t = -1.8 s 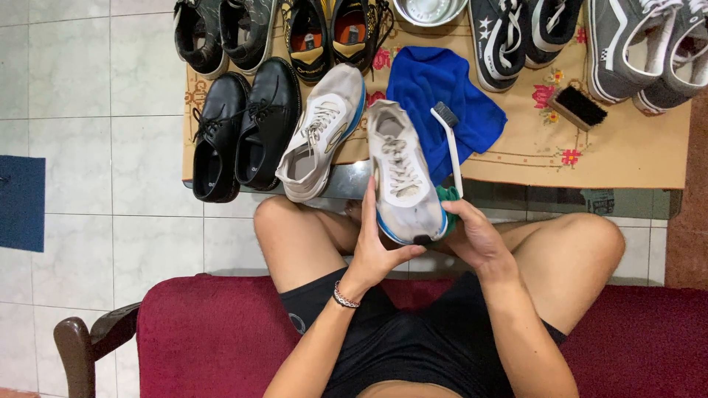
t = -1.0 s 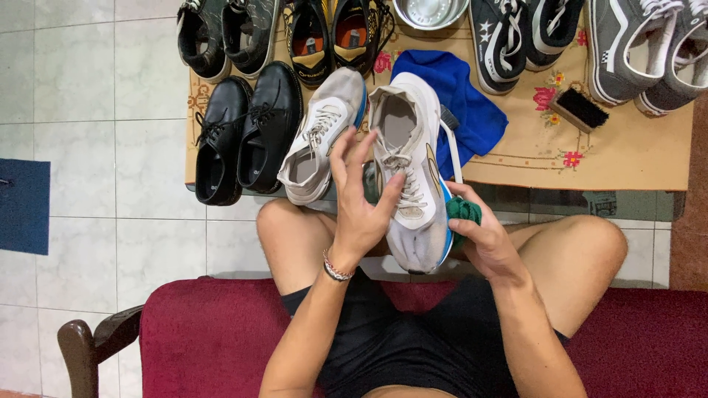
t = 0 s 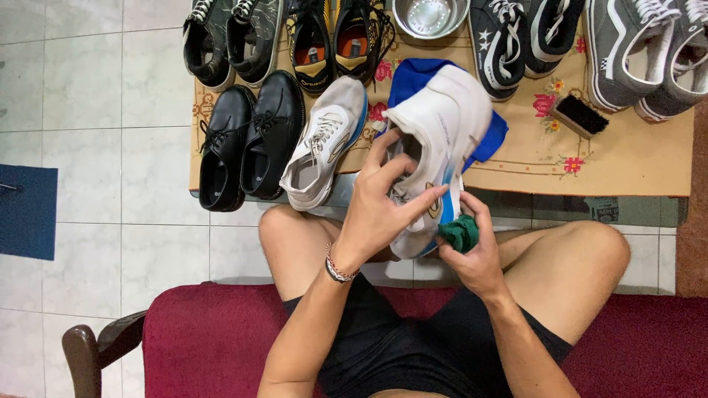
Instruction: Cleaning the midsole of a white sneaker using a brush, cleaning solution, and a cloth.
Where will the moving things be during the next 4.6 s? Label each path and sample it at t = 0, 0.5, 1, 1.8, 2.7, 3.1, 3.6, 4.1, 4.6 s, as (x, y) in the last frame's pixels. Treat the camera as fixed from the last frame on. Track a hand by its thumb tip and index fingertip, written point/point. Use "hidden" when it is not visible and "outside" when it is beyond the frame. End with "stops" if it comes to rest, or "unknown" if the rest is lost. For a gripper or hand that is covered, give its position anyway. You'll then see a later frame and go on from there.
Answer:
white sneaker with blue-trimmed sole: (434, 155) (435, 154) (426, 180) (432, 206) (428, 201) (437, 198) (426, 187) (435, 172) (438, 146)
green cloth: (459, 232) (456, 240) (458, 248) (449, 273) (448, 267) (444, 256) (439, 250) hidden hidden
left hand: (442, 189)/(414, 177) (447, 191)/(421, 168) (415, 162)/(407, 178) (419, 179)/(413, 182) (404, 168)/(399, 181) (416, 189)/(410, 189) (411, 203)/(407, 194) (430, 246)/(431, 241) (468, 294)/(480, 282)
right hand: (437, 240)/(461, 190) (432, 243)/(467, 198) (447, 236)/(454, 187) (425, 253)/(446, 194) (420, 254)/(454, 186) (416, 252)/(436, 202) (425, 228)/(476, 173) (426, 244)/(491, 184) (425, 226)/(482, 180)

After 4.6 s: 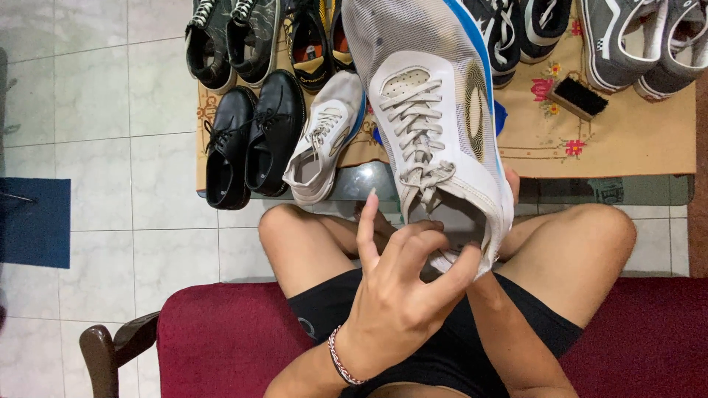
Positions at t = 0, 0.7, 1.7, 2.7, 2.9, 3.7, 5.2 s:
white sneaker with blue-trimmed sole: (434, 127) (422, 131) (411, 138) (401, 131) (408, 135) (413, 124) (401, 114)
green cloth: hidden (430, 216) (506, 134) stops
white long-handled brush: hidden hidden (450, 114) (431, 8) (446, 5) (472, 31) (486, 115)
left hand: (466, 264)/(477, 252) (413, 157)/(411, 164) (380, 101)/(396, 117) (380, 90)/(364, 126) (393, 92)/(374, 129) (384, 101)/(380, 131) (411, 83)/(392, 98)
right hand: (426, 211)/(480, 162) (416, 193)/(472, 126) (475, 144)/(469, 129) (458, 5)/(455, 15) outside/(465, 5) (519, 64)/(495, 31) (520, 133)/(523, 124)

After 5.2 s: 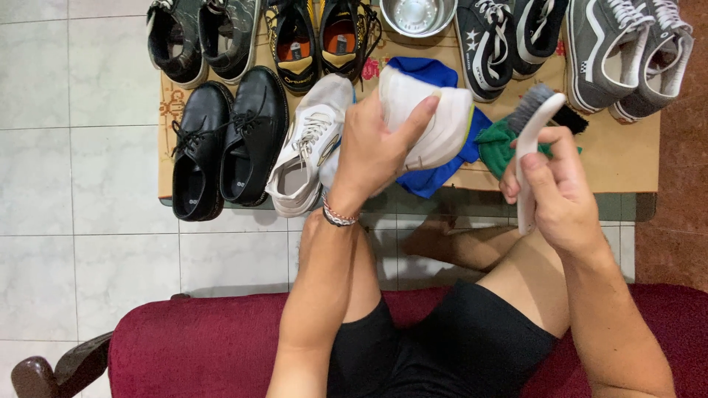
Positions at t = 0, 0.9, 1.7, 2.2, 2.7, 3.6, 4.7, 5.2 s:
white sneaker with blue-trimmed sole: (415, 133) (411, 180) (403, 164) (394, 168) (404, 174) (398, 174) (387, 182) (391, 185)
white long-handled brush: (529, 149) (552, 143) (560, 73) (539, 77) (568, 92) (545, 118) (531, 131) (551, 123)
left hand: (431, 102)/(404, 114) (444, 110)/(398, 142) (428, 92)/(398, 124) (420, 95)/(385, 128) (429, 104)/(401, 133) (427, 104)/(409, 132) (423, 110)/(408, 138) (424, 113)/(400, 144)
right hand: (530, 157)/(533, 147) (530, 109)/(540, 158) (501, 60)/(515, 94) (497, 64)/(517, 105) (514, 81)/(521, 111) (477, 128)/(488, 151) (458, 134)/(483, 160) (493, 121)/(492, 142)

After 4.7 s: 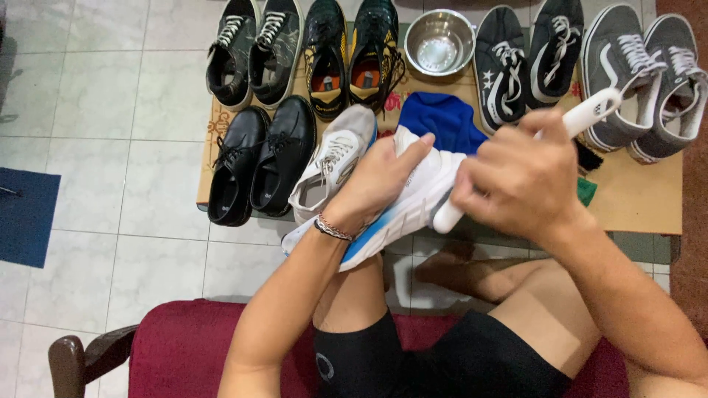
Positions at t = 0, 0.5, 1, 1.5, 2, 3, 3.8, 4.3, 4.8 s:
white sneaker with blue-trimmed sole: (396, 199) (399, 201) (395, 199) (399, 206) (437, 170) (416, 171) (415, 165) (411, 165) (408, 163)
white long-handled brush: (525, 160) (547, 155) (547, 142) (544, 143) (581, 138) (521, 155) (516, 147) (505, 138) (521, 114)
left hand: (431, 138)/(417, 161) (432, 141)/(409, 165) (427, 140)/(413, 164) (426, 145)/(392, 168) (448, 126)/(423, 142) (424, 129)/(407, 145) (420, 121)/(402, 136) (418, 123)/(403, 137) (412, 120)/(400, 134)
right hand: (459, 160)/(483, 184) (494, 151)/(494, 170) (496, 134)/(505, 150) (501, 124)/(512, 161) (535, 113)/(538, 151) (466, 145)/(480, 168) (463, 136)/(472, 158) (459, 131)/(464, 155) (469, 103)/(477, 120)

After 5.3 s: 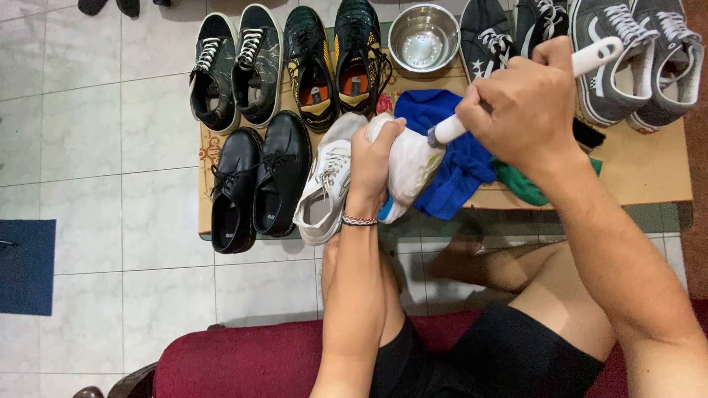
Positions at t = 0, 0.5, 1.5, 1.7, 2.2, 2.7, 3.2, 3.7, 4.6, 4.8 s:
white sneaker with blue-trimmed sole: (409, 168) (411, 169) (405, 169) (403, 170) (401, 166) (395, 167) (388, 168) (401, 181) (419, 189) (421, 190)
white long-handled brush: (525, 92) (519, 107) (497, 143) (499, 143) (485, 140) (483, 150) (469, 154) (497, 142) (492, 92) (484, 112)
left hand: (402, 121)/(386, 143) (412, 123)/(394, 144) (405, 125)/(398, 143) (402, 126)/(395, 143) (390, 122)/(387, 135) (383, 122)/(381, 136) (372, 121)/(374, 131) (363, 122)/(378, 121) (383, 126)/(395, 134) (386, 126)/(401, 131)
right hand: (477, 84)/(488, 110) (470, 99)/(482, 124) (460, 130)/(476, 153) (469, 125)/(485, 153) (466, 117)/(469, 149) (468, 122)/(471, 155) (443, 128)/(452, 157) (450, 124)/(466, 154) (430, 94)/(456, 119) (413, 125)/(435, 137)

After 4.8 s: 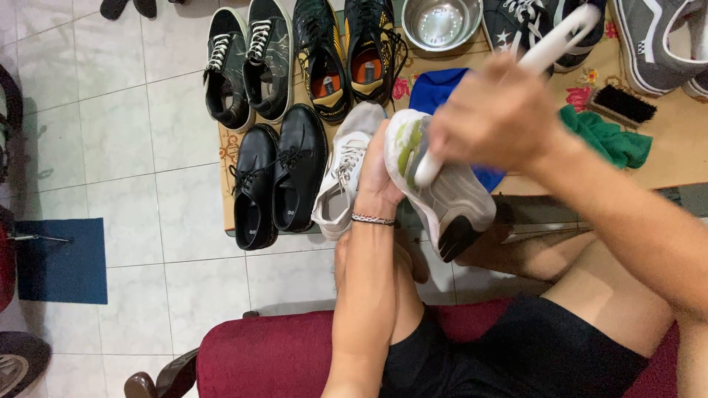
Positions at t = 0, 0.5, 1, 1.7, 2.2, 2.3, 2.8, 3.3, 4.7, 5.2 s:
white long-handled brush: (507, 97) (509, 100) (505, 114) (505, 115) (542, 80) (535, 81) (528, 137) (534, 139) (544, 114) (534, 119)
left hand: (400, 115)/(417, 120) (412, 117)/(418, 122) (411, 123)/(411, 128) (420, 122)/(419, 129) (429, 118)/(425, 129) (429, 118)/(429, 129) (426, 115)/(424, 126) (425, 114)/(426, 127) (426, 118)/(435, 123) (428, 117)/(436, 121)
right hand: (427, 117)/(451, 128) (431, 124)/(459, 131) (426, 146)/(457, 146) (418, 155)/(458, 150) (473, 79)/(500, 102) (472, 82)/(507, 107) (475, 155)/(489, 152) (469, 124)/(489, 151) (472, 114)/(489, 133) (461, 125)/(481, 139)

